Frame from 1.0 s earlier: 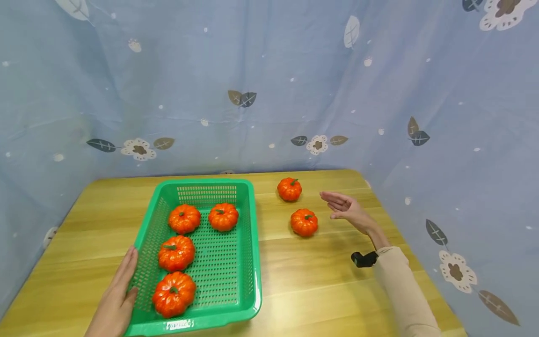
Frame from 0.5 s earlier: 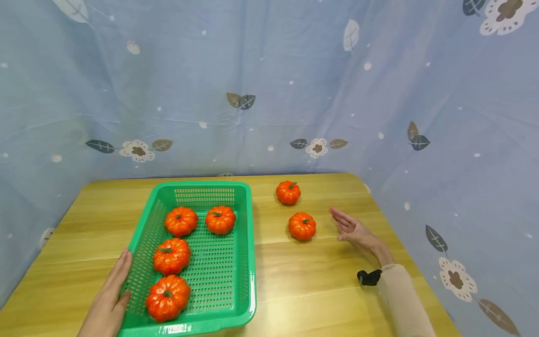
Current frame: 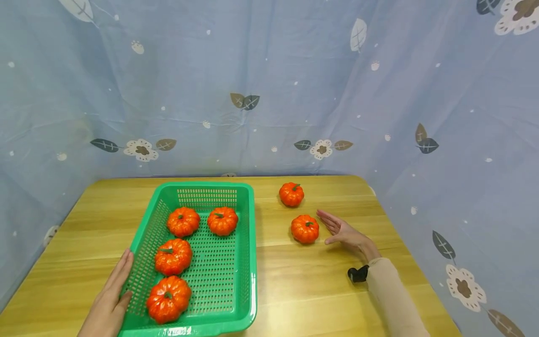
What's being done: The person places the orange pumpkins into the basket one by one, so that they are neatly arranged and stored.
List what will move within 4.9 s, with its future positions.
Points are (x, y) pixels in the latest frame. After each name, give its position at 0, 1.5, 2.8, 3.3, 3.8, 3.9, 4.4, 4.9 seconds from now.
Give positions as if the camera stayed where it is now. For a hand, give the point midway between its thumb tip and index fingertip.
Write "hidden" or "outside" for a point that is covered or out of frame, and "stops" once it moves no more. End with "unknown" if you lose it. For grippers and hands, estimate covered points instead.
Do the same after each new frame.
small orange pumpkin: (305, 229) (308, 201) (220, 211) (211, 242) (210, 252) (210, 252) (211, 253) (214, 255)
right hand: (321, 226) (305, 202) (217, 211) (214, 250) (213, 259) (214, 259) (217, 265) (220, 265)

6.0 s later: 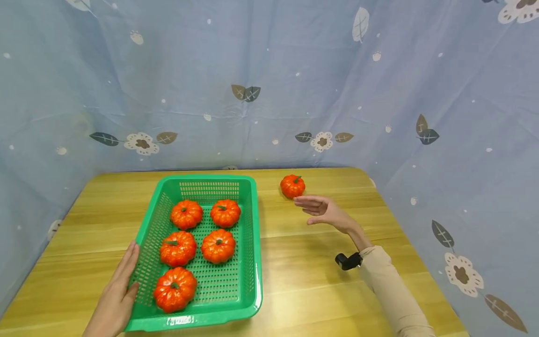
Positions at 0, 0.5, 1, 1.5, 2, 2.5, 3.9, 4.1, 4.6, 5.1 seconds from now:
small orange pumpkin: (292, 186) (292, 186) (292, 186) (292, 186) (292, 186) (292, 186) (298, 181) (296, 182) (271, 189) (234, 205)
right hand: (300, 211) (347, 212) (345, 202) (327, 191) (310, 187) (298, 187) (296, 183) (295, 184) (269, 190) (234, 207)

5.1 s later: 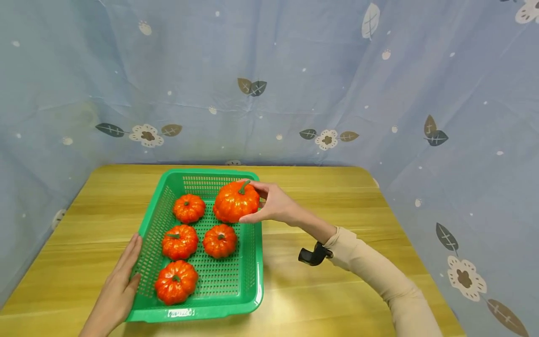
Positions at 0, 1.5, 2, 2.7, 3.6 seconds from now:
small orange pumpkin: (237, 201) (216, 283) (218, 283) (220, 284) (224, 282)
right hand: (237, 203) (214, 283) (217, 284) (230, 289) (237, 283)

